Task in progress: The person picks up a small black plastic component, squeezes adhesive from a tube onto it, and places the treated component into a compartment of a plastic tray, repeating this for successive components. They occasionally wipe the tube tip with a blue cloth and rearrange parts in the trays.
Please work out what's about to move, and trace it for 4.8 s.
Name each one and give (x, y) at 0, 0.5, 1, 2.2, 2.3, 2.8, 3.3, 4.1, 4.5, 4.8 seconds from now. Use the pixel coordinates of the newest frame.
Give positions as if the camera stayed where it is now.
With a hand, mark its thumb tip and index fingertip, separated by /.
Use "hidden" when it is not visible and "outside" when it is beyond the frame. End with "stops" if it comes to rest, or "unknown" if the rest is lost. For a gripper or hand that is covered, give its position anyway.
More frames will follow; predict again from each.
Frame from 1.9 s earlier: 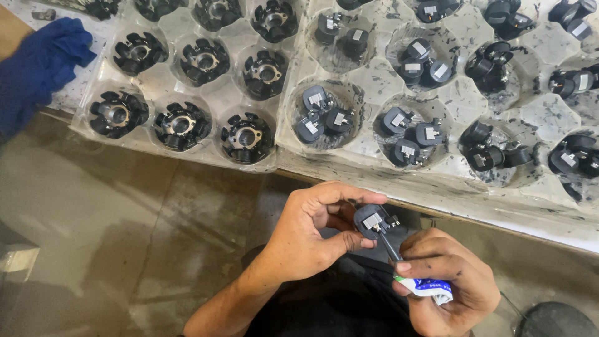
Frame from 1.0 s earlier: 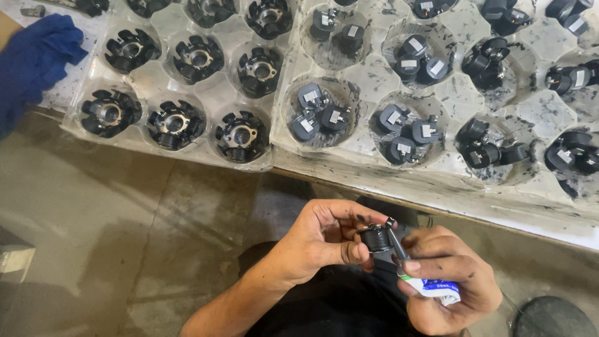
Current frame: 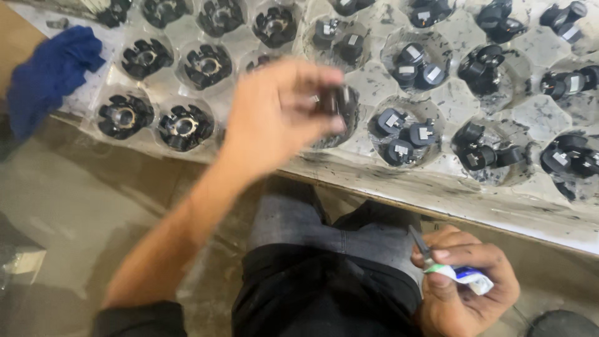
white and blue adhesive tube: (451, 273) (438, 266) (433, 262) (419, 269) (419, 270) (421, 274) (416, 273) (424, 274) (420, 278) (451, 275)
small black labelled component: (333, 101) (332, 65) stops
small black labelled component: (350, 46) (350, 46) hidden (371, 212) (373, 213) (376, 218) (372, 213) (378, 232) (375, 232) (373, 222)
left hand: (334, 129)/(335, 90) (310, 50)/(337, 48) (350, 54)/(342, 27) (365, 225)/(379, 187) (364, 226)/(380, 189) (366, 232)/(380, 197) (368, 233)/(378, 195) (368, 241)/(387, 220) (360, 235)/(385, 223) (371, 236)/(382, 200)
right hand: (434, 270)/(441, 260) (416, 261)/(425, 253) (413, 258)/(423, 246) (401, 263)/(403, 253) (404, 263)/(402, 253) (407, 265)/(403, 256) (402, 267)/(399, 254) (404, 266)/(408, 251) (406, 269)/(404, 256) (424, 266)/(430, 257)

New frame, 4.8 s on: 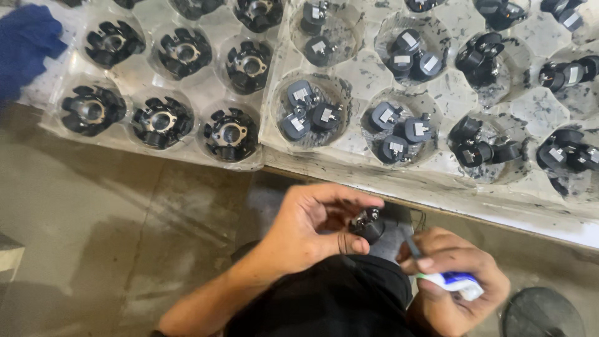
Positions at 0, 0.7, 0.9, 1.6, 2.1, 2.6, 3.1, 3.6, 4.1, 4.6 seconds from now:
white and blue adhesive tube: (446, 279) (437, 272) (437, 269) (444, 273) (429, 277) (418, 277) (419, 284) (419, 287) (425, 284) (416, 288)
small black labelled component: (368, 226) (359, 61) (357, 24) (351, 30) (347, 35) stops
small black labelled component: (407, 41) (407, 41) (407, 41) (431, 26) (369, 211) (367, 219) (370, 228) (367, 226) (375, 243) (372, 244)
left hand: (365, 239)/(376, 201) (344, 40)/(332, 16) (351, 40)/(342, 15) (426, 53)/(433, 11) (373, 227)/(384, 185) (362, 233)/(375, 198) (365, 245)/(382, 206) (368, 249)/(379, 206) (366, 256)/(386, 231) (362, 251)/(383, 234)
right hand: (419, 270)/(425, 260) (416, 267)/(422, 255) (415, 261)/(422, 252) (415, 261)/(431, 251) (409, 269)/(425, 257) (404, 262)/(399, 260) (409, 277)/(401, 271) (407, 280)/(401, 271) (403, 271)/(407, 267) (402, 280)/(400, 268)

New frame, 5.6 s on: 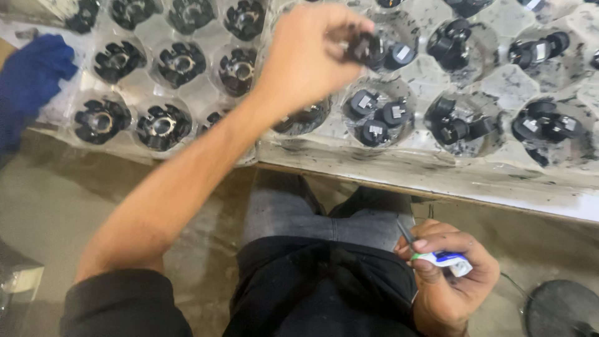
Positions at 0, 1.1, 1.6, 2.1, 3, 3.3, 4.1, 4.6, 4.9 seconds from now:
white and blue adhesive tube: (438, 258) (414, 245) (433, 242) (417, 258) (413, 264) (412, 264) (421, 262) (416, 268) (410, 268)
small black labelled component: (365, 49) (377, 30) stops
small black labelled component: hidden hidden (365, 109) (366, 201) (367, 213) (365, 212) (372, 224) (370, 231) (365, 228)
left hand: (354, 74)/(366, 34) (380, 61)/(360, 30) (373, 130)/(371, 94) (366, 220)/(373, 182) (365, 234)/(374, 193) (364, 232)/(370, 194) (366, 239)/(380, 211) (361, 241)/(382, 223) (353, 235)/(377, 224)
right hand: (417, 256)/(420, 249) (395, 243)/(402, 230) (411, 236)/(417, 225) (405, 251)/(399, 242) (405, 258)/(396, 253) (403, 261)/(395, 255) (405, 251)/(404, 246) (406, 262)/(397, 254) (400, 264)/(391, 254)

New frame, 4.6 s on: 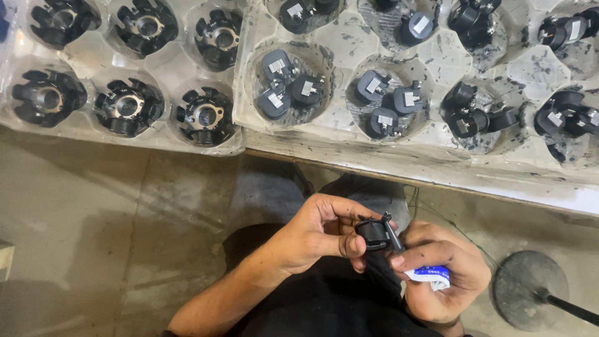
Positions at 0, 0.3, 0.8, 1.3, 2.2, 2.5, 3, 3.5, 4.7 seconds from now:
white and blue adhesive tube: (422, 274) (415, 274) (450, 254) (432, 248) (421, 228) (425, 232) (425, 254) (400, 266) (399, 269)
small black labelled component: (373, 234) (368, 231) (358, 183) (388, 11) (384, 22) stops
small black labelled component: (418, 27) (418, 27) (418, 27) (418, 27) (434, 22) (414, 107) (346, 194) (354, 209) (354, 206)
left hand: (364, 245)/(385, 223) (355, 238)/(380, 224) (358, 203)/(354, 155) (383, 29)/(362, 0) (412, 15)/(430, 4) (392, 131)/(387, 97) (346, 209)/(350, 172) (348, 221)/(364, 185) (349, 225)/(364, 185)
right hand: (411, 267)/(402, 259) (404, 268)/(395, 259) (436, 255)/(428, 248) (422, 251)/(419, 235) (411, 235)/(408, 219) (414, 236)/(409, 221) (410, 255)/(407, 240) (389, 262)/(379, 254) (383, 263)/(376, 254)

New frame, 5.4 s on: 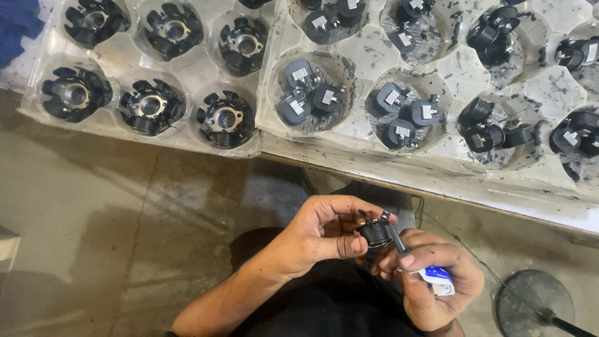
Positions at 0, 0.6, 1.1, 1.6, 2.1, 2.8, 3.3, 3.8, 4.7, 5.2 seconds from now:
white and blue adhesive tube: (428, 274) (422, 277) (424, 281) (424, 273) (459, 276) (469, 243) (488, 242) (480, 218) (424, 249) (415, 255)
small black labelled component: (375, 233) (375, 235) (374, 236) (375, 236) (442, 41) stops
small black labelled component: outside outside outside outside outside outside hidden hidden (366, 182) (372, 203)
left hand: (365, 245)/(382, 215) (363, 246)/(382, 220) (359, 241)/(380, 223) (360, 238)/(385, 224) (430, 72)/(454, 24) (432, 53)/(446, 22) outside outside (374, 204)/(376, 157) (369, 221)/(379, 179)
right hand: (411, 270)/(410, 258) (404, 270)/(399, 260) (407, 279)/(400, 268) (407, 265)/(403, 260) (447, 274)/(440, 265) (488, 258)/(460, 228) (503, 243)/(494, 235) (492, 227)/(494, 218) (426, 251)/(422, 236) (409, 251)/(406, 242)

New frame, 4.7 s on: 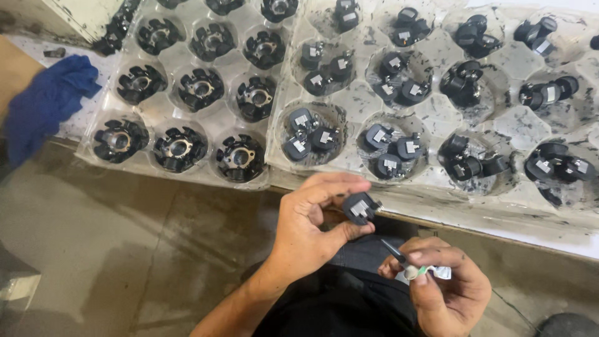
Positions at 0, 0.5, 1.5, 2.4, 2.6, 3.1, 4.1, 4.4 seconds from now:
white and blue adhesive tube: (418, 271) (410, 277) (414, 304) (423, 303) (421, 300) (414, 301) (438, 286) (428, 273)
small black labelled component: (359, 209) (366, 228) (372, 241) (377, 262) (376, 261) (371, 259) hidden hidden
left hand: (368, 228)/(366, 186) (364, 245)/(370, 206) (370, 264)/(380, 223) (368, 271)/(385, 245) (369, 270)/(385, 245) (360, 262)/(379, 248) (315, 21)/(306, 1) (328, 8)/outside
right hand: (420, 273)/(416, 259) (404, 273)/(400, 264) (398, 293)/(398, 291) (408, 290)/(403, 287) (406, 287)/(400, 287) (403, 294)/(395, 292) (428, 281)/(420, 276) (421, 269)/(415, 264)

